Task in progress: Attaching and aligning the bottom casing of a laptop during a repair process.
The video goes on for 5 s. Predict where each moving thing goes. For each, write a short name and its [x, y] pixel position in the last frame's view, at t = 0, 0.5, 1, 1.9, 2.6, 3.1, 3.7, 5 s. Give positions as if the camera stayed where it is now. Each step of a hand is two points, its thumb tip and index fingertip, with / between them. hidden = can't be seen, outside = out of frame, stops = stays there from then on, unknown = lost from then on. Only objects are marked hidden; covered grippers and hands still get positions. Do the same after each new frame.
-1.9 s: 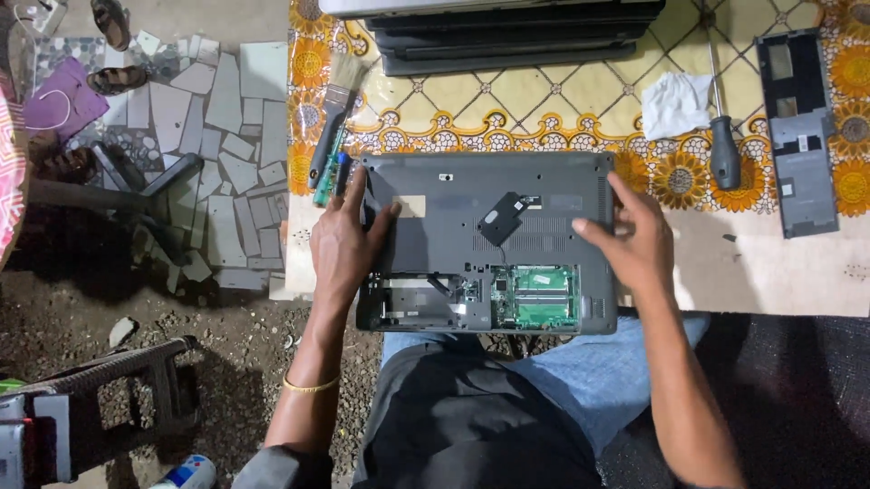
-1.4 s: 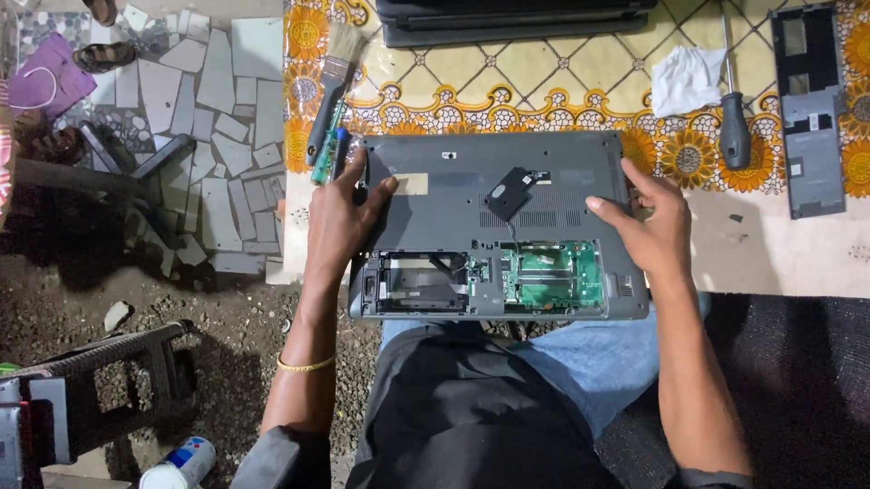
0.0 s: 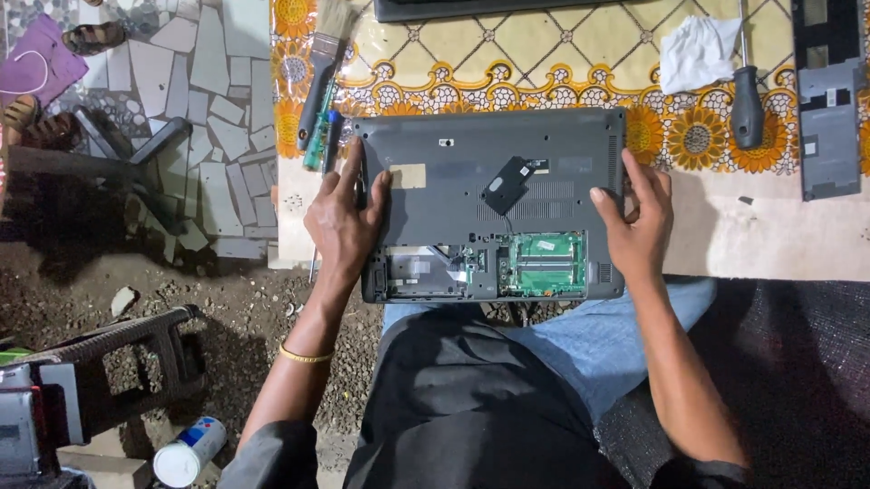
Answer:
left hand: [386, 174]/[359, 140] [393, 255]/[349, 217] [385, 256]/[363, 219] [388, 262]/[368, 227] [386, 270]/[381, 244] [470, 307]/[440, 266] [477, 314]/[457, 277] [437, 277]/[439, 285]
right hand: [594, 191]/[626, 153] [596, 258]/[640, 222] [581, 255]/[624, 220] [576, 253]/[623, 220] [580, 252]/[627, 216] [577, 253]/[622, 217] [580, 245]/[627, 213] [583, 244]/[629, 210]

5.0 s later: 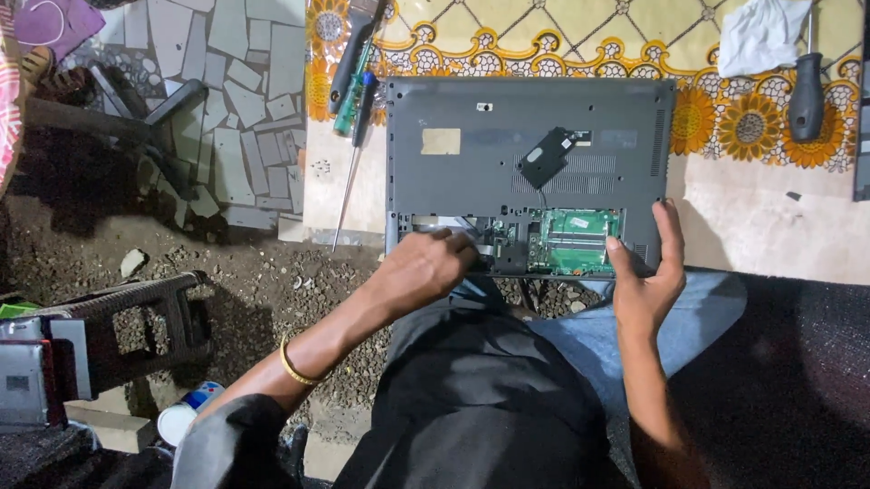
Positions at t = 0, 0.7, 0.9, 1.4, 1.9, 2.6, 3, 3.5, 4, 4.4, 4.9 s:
dark grey laptop: [527, 177] [523, 182] [513, 185] [516, 188] [517, 183] [522, 172] [515, 189] [517, 178] [516, 175] [508, 171] [507, 173]
left hand: [458, 257]/[458, 265] [400, 242]/[414, 214] [412, 214]/[388, 171] [402, 247]/[383, 178] [406, 242]/[387, 175] [415, 233]/[386, 162] [445, 170]/[404, 136] [434, 168]/[403, 132] [391, 256]/[393, 253] [393, 250]/[415, 255] [408, 237]/[403, 241]
right hand: [609, 234]/[660, 202] [600, 240]/[650, 207] [617, 232]/[657, 204] [609, 244]/[653, 194] [616, 238]/[656, 191] [616, 195]/[663, 139] [530, 115]/[529, 69] [397, 112]/[393, 90] [389, 103]/[397, 79] [381, 101]/[393, 82] [382, 99]/[384, 78]

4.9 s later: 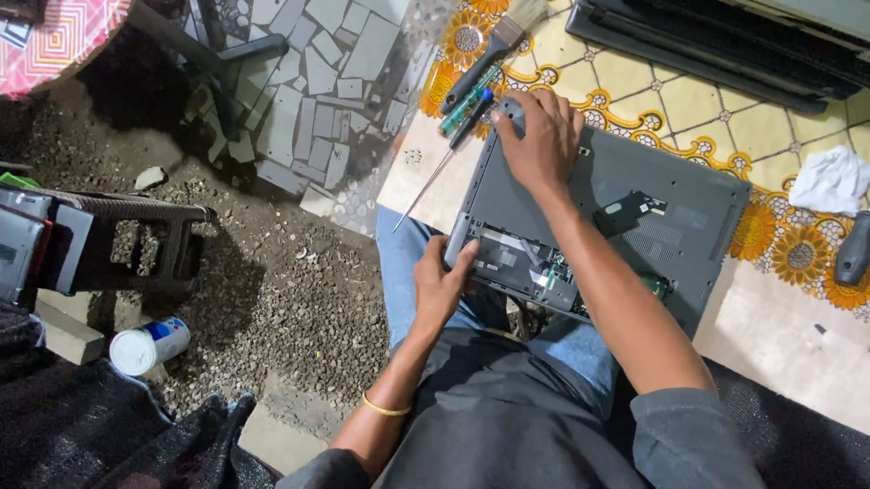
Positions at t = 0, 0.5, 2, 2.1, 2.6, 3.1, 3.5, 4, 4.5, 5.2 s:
clear plastic drive caddy with metal rails: [511, 259] [511, 259] [482, 302] [455, 300] [390, 230] [540, 233] [790, 260] [792, 249] stops
left hand: [474, 247]/[462, 249] [471, 246]/[468, 251] [465, 296]/[462, 296] [434, 298]/[434, 300] [355, 240]/[368, 236] [517, 235]/[513, 203] [556, 186]/[552, 149] [526, 166]/[516, 115] [545, 155]/[505, 97] [548, 165]/[503, 100]
right hand: [499, 113]/[507, 96] [503, 112]/[517, 81] [511, 283]/[509, 279] [508, 283]/[507, 276] [500, 283]/[497, 280] [555, 285]/[551, 255] [816, 290]/[831, 267] [706, 249]/[747, 222] [694, 229]/[738, 207] [705, 227]/[742, 198]

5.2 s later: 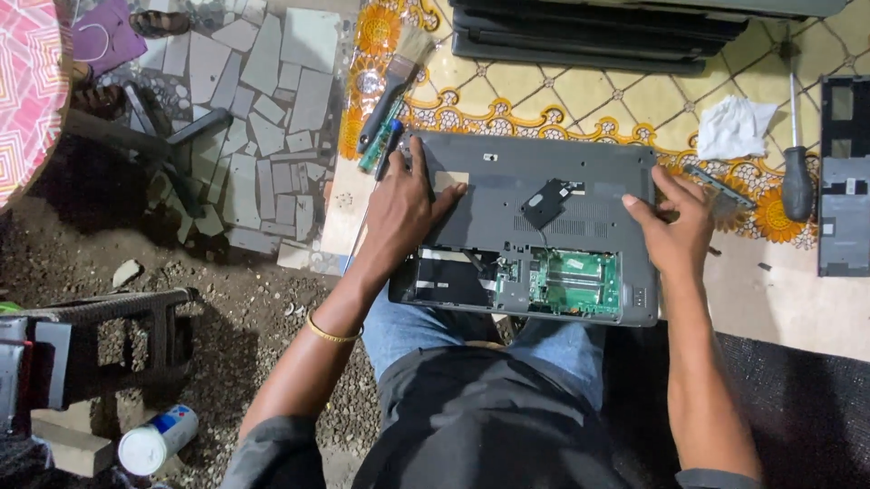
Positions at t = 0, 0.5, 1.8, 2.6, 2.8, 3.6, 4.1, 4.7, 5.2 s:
dark grey laptop: [526, 228] [525, 223] [524, 227] [527, 227] [527, 227] [530, 228] [522, 225] [542, 258] [529, 313]
left hand: [464, 183]/[408, 133] [461, 186]/[414, 137] [408, 278]/[392, 251] [394, 279]/[406, 290] [397, 278]/[406, 273] [425, 156]/[424, 182] [423, 149]/[419, 170] [423, 167]/[429, 182] [403, 246]/[399, 221]
right hand: [629, 204]/[654, 170] [621, 200]/[655, 170] [626, 270]/[651, 248] [651, 275]/[621, 304] [649, 280]/[626, 295] [654, 273]/[622, 282] [631, 204]/[632, 217] [699, 218]/[669, 201] [674, 251]/[659, 244]

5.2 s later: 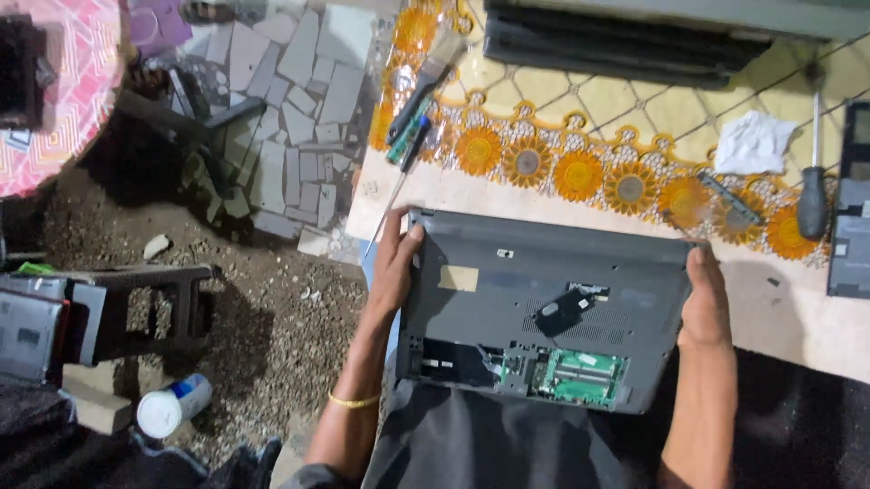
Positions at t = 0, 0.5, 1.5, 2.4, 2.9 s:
dark grey laptop: [541, 310] [538, 312] [511, 314] [509, 307] [501, 314]
left hand: [418, 233]/[415, 208] [435, 223]/[439, 207] [440, 219]/[401, 243] [513, 208]/[482, 242] [527, 223]/[488, 253]
right hand: [696, 257]/[681, 249] [683, 257]/[677, 265] [620, 239]/[637, 237] [618, 236]/[622, 231] [639, 260]/[624, 304]

